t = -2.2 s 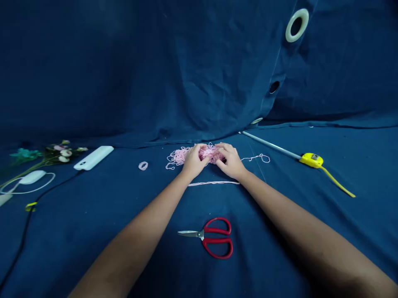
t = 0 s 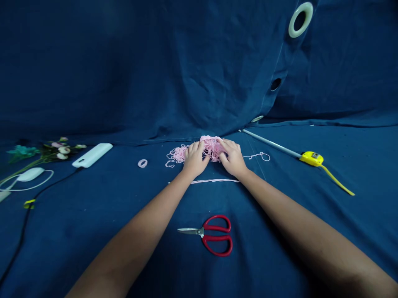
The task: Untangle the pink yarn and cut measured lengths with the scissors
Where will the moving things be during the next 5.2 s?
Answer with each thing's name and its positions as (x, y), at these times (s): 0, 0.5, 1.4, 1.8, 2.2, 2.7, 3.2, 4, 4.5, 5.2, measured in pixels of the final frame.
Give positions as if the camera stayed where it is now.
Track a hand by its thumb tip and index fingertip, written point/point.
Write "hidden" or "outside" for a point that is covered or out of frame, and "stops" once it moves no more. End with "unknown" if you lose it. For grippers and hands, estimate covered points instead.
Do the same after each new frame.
left hand: (208, 155)/(206, 141) (212, 156)/(217, 148) (213, 156)/(214, 151) (208, 154)/(209, 146) (203, 151)/(204, 149) (206, 154)/(208, 153) (191, 145)/(193, 146) (202, 149)/(204, 147) (203, 151)/(205, 147) (206, 150)/(206, 151)
right hand: (222, 153)/(216, 140) (216, 157)/(211, 150) (219, 154)/(218, 135) (223, 152)/(226, 130) (220, 153)/(218, 154) (216, 159)/(211, 154) (228, 148)/(225, 136) (222, 153)/(218, 144) (218, 155)/(212, 149) (218, 155)/(212, 146)

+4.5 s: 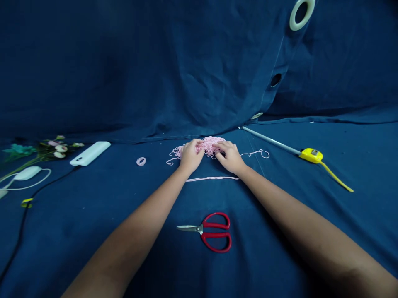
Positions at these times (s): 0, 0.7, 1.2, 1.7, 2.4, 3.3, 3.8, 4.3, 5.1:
left hand: (202, 149)/(204, 144) (205, 147)/(205, 149) (204, 148)/(205, 153) (210, 153)/(209, 156) (208, 151)/(207, 151) (206, 150)/(202, 155) (194, 144)/(196, 149) (209, 154)/(209, 153) (206, 153)/(206, 150)
right hand: (217, 153)/(211, 147) (217, 152)/(211, 143) (215, 155)/(210, 154) (215, 153)/(216, 155) (220, 150)/(219, 151) (213, 156)/(213, 159) (222, 147)/(223, 151) (214, 154)/(214, 153) (220, 152)/(218, 146)

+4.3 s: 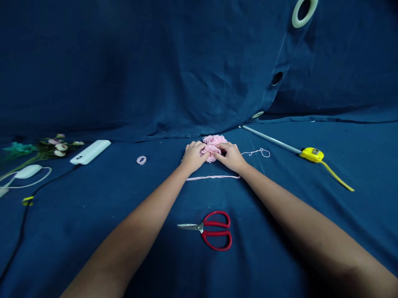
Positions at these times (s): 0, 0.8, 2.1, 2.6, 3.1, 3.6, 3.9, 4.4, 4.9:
left hand: (209, 152)/(209, 151) (206, 151)/(207, 149) (210, 154)/(210, 147) (203, 149)/(202, 148) (195, 149)/(200, 145) (205, 151)/(205, 153) (206, 151)/(205, 154) (192, 146)/(195, 142) (193, 147)/(199, 142)
right hand: (214, 153)/(214, 152) (220, 151)/(219, 145) (220, 153)/(218, 139) (226, 149)/(223, 148) (234, 144)/(230, 141) (219, 155)/(214, 138) (219, 148)/(218, 150) (232, 140)/(230, 142) (233, 140)/(228, 141)

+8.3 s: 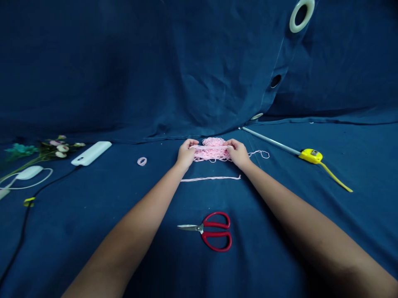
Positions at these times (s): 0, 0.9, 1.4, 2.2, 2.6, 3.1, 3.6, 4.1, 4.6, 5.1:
left hand: (195, 151)/(198, 144) (207, 156)/(208, 148) (199, 154)/(200, 151) (202, 156)/(206, 152) (200, 154)/(202, 151) (201, 154)/(203, 156) (203, 154)/(206, 151) (208, 154)/(205, 159) (206, 157)/(208, 156) (208, 154)/(208, 155)
right hand: (229, 150)/(224, 147) (216, 155)/(217, 147) (222, 150)/(224, 152) (216, 151)/(219, 153) (217, 148)/(219, 152) (211, 159)/(214, 152) (220, 152)/(220, 149) (220, 151)/(220, 152) (208, 163)/(212, 155) (214, 154)/(211, 152)

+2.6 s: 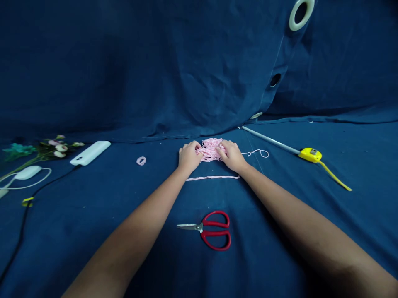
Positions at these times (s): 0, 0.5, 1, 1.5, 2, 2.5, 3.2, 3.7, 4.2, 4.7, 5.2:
left hand: (199, 154)/(202, 150) (201, 153)/(203, 156) (202, 153)/(205, 151) (208, 154)/(204, 158) (205, 156)/(207, 156) (208, 153)/(207, 155) (194, 146)/(195, 147) (196, 148)/(199, 143) (201, 152)/(205, 150) (204, 154)/(202, 153) (193, 145)/(192, 150)
right hand: (216, 148)/(218, 152) (211, 158)/(214, 152) (219, 151)/(220, 148) (219, 151)/(220, 151) (207, 163)/(212, 155) (213, 154)/(210, 152) (235, 148)/(232, 143) (230, 149)/(227, 144) (213, 159)/(214, 148) (219, 152)/(220, 151) (227, 150)/(225, 146)

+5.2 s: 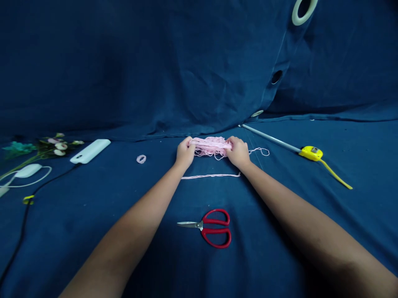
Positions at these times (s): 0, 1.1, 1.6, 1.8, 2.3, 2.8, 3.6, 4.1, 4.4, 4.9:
left hand: (193, 143)/(192, 148) (190, 148)/(193, 141) (213, 152)/(212, 149) (209, 151)/(208, 152) (206, 151)/(208, 144) (203, 146)/(205, 146) (204, 150)/(205, 146) (195, 148)/(197, 148) (191, 146)/(194, 142) (197, 151)/(202, 141)
right hand: (227, 149)/(225, 144) (224, 148)/(223, 144) (220, 152)/(214, 141) (220, 151)/(217, 145) (222, 149)/(218, 139) (218, 152)/(215, 151) (220, 150)/(218, 146) (229, 144)/(227, 144) (234, 144)/(232, 140) (224, 150)/(218, 146)

